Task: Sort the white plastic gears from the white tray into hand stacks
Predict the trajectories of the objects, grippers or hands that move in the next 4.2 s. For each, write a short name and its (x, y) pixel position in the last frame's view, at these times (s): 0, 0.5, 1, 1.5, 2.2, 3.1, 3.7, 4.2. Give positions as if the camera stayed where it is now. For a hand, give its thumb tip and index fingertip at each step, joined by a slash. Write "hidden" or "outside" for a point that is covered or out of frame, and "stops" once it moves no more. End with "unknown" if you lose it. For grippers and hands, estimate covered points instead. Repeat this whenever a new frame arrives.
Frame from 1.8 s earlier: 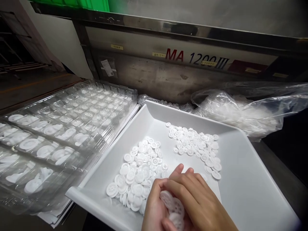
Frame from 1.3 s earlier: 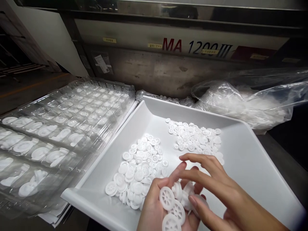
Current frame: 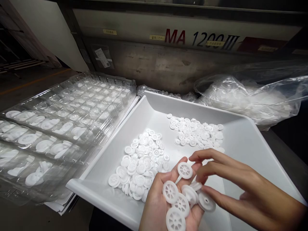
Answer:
handful of white plastic gears: (184, 196) (183, 194) (183, 193) (186, 198) (183, 198) (179, 191) (173, 186) (172, 185)
white spoked plastic gear: (176, 220) (174, 220) (174, 220) (175, 226) (173, 226) (169, 215) (167, 212) (166, 212)
left hand: (176, 168)/(183, 161) (172, 168)/(181, 159) (171, 165)/(180, 158) (175, 169)/(185, 163) (172, 170)/(180, 163) (167, 164)/(178, 153) (163, 161)/(170, 150) (161, 160)/(167, 147)
right hand: (200, 187)/(197, 183) (209, 185)/(202, 182) unknown

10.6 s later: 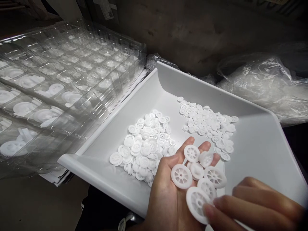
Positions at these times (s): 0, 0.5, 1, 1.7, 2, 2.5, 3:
handful of white plastic gears: (198, 173) (201, 176) (228, 205) (209, 186) (201, 181) (205, 189) (214, 194)
white spoked plastic gear: hidden (257, 157) (222, 147) (191, 138) (146, 134) hidden hidden
left hand: (178, 151)/(192, 142) (181, 151)/(196, 140) (209, 165)/(228, 150) (186, 156)/(201, 143) (180, 152)/(196, 141) (188, 152)/(202, 138) (191, 154)/(211, 144)

